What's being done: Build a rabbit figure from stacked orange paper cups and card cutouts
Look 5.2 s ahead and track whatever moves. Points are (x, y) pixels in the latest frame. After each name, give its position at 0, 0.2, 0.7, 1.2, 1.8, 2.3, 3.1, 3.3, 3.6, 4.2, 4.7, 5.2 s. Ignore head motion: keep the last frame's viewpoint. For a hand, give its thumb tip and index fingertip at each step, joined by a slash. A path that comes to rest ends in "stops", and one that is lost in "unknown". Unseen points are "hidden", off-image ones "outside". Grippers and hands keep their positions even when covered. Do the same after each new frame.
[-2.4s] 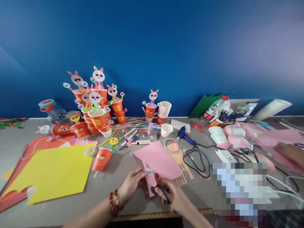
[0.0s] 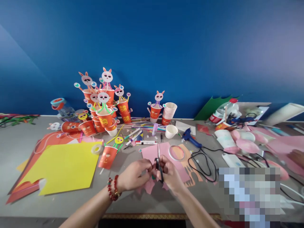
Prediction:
black-handled scissors: (159, 165) (163, 158) (166, 157) (156, 178) (154, 176) (154, 176) (153, 176) (154, 176) (155, 176) (156, 177) (159, 179) (160, 179)
small pink cutout with teal heart: (153, 177) (154, 168) (154, 164) (146, 161) (146, 161) (147, 161) (146, 161) (146, 162) (147, 162) (147, 162) (148, 164) (148, 165)
pink card scrap strip: (150, 186) (149, 172) (146, 166) (139, 161) (138, 162) (138, 161) (138, 161) (138, 161) (139, 160) (139, 159) stops
left hand: (149, 173)/(151, 177) (148, 166)/(150, 166) (146, 166)/(148, 165) (140, 161)/(143, 159) (142, 161)/(143, 163) (142, 160)/(144, 163) (141, 160)/(144, 161) (141, 160)/(143, 162) (141, 160)/(143, 163) (141, 160)/(143, 162) (142, 159)/(145, 161) (143, 160)/(147, 161)
right hand: (153, 172)/(157, 166) (154, 162)/(159, 160) (156, 157)/(160, 156) (154, 181)/(155, 183) (151, 181)/(153, 184) (151, 179)/(154, 183) (151, 181)/(155, 185) (152, 180)/(155, 184) (153, 182)/(157, 185) (155, 183)/(160, 185) (156, 184)/(162, 185) (156, 187)/(164, 185)

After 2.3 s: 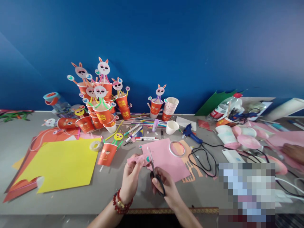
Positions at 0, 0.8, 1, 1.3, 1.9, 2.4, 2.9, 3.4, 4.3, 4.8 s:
black-handled scissors: (155, 174) (155, 174) (155, 173) (156, 174) (158, 174) (160, 176) (161, 177) stops
small pink cutout with teal heart: (148, 159) (147, 159) (147, 160) (148, 160) (149, 160) (149, 162) (150, 163) stops
pink card scrap strip: (139, 160) (138, 159) (138, 159) (139, 159) (140, 157) (141, 156) (141, 156) (141, 155) (142, 155) (144, 154)
right hand: (152, 177)/(155, 180) (152, 179)/(156, 182) (153, 179)/(156, 181) (154, 180)/(158, 182) (156, 182)/(161, 182) (157, 182)/(163, 182) (157, 185)/(165, 181) (157, 185)/(166, 182) (159, 188)/(168, 184) (158, 189)/(169, 184)

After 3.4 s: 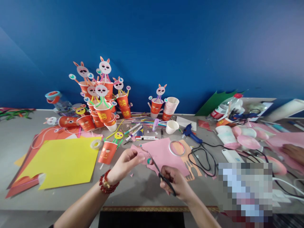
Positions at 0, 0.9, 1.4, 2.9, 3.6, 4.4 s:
pink card scrap strip: (141, 153) (142, 153) (143, 152) (146, 149) (152, 146) (152, 151)
left hand: (145, 155)/(149, 156) (146, 155)/(143, 162) (147, 154)/(144, 161) (150, 151)/(148, 158) (150, 158)/(151, 160) (153, 161)/(153, 166)

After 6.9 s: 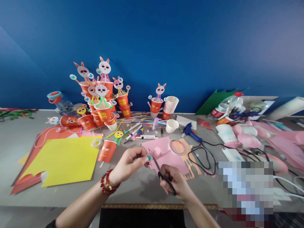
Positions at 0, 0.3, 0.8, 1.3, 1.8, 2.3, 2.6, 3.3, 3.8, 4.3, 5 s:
pink card scrap strip: (153, 160) (154, 160) (153, 159) (154, 160) (153, 162) (151, 163) (151, 165) stops
left hand: (150, 157)/(147, 163) (150, 156)/(148, 163) (149, 154)/(148, 161) (150, 154)/(148, 160) (149, 151)/(148, 157) (150, 155)/(149, 162) stops

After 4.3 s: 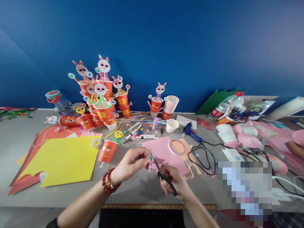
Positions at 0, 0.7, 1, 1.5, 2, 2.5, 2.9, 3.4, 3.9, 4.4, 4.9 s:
black-handled scissors: (161, 174) (161, 174) (161, 173) (161, 173) (161, 172) (153, 171) (149, 170) (158, 161) (166, 135) (193, 152) (186, 140)
small pink cutout with teal heart: (151, 158) (150, 158) (150, 158) (150, 158) (148, 156) (142, 157) (135, 149) (135, 150) (136, 152) (138, 153) (138, 154)
pink card scrap strip: (152, 166) (150, 166) (150, 166) (148, 165) (149, 164) (148, 175) (145, 179) (151, 165) (159, 136) stops
left hand: (152, 157)/(149, 165) (151, 157)/(148, 165) (151, 157)/(148, 164) (150, 156)/(147, 163) (148, 155)/(146, 162) (143, 156)/(141, 162) (136, 149)/(134, 154) (136, 149)/(135, 155) (137, 151)/(135, 156) (139, 153)/(137, 158) (139, 153)/(136, 157)

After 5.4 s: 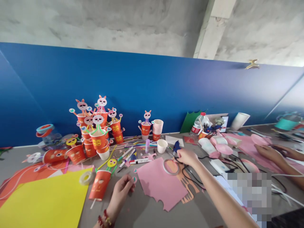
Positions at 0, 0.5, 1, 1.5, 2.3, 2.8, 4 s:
small pink cutout with teal heart: (134, 180) (135, 180) (135, 180) (139, 182) (144, 172) (145, 181) (150, 169)
orange cup figure with yellow rabbit face and green arms: (100, 186) (100, 186) (100, 186) (100, 186) (101, 186) (115, 187) (139, 184)
left hand: (135, 177)/(133, 185) (135, 177)/(133, 186) (136, 177)/(134, 185) (139, 179)/(137, 188) (101, 176)/(95, 170) (117, 185)/(106, 172) (145, 188)/(137, 165)
right hand: (176, 159)/(180, 159) (178, 158)/(182, 159) (174, 157)/(175, 159) (139, 181)/(142, 181) (145, 170)/(148, 173) (147, 178)/(148, 181) (153, 169)/(152, 170)

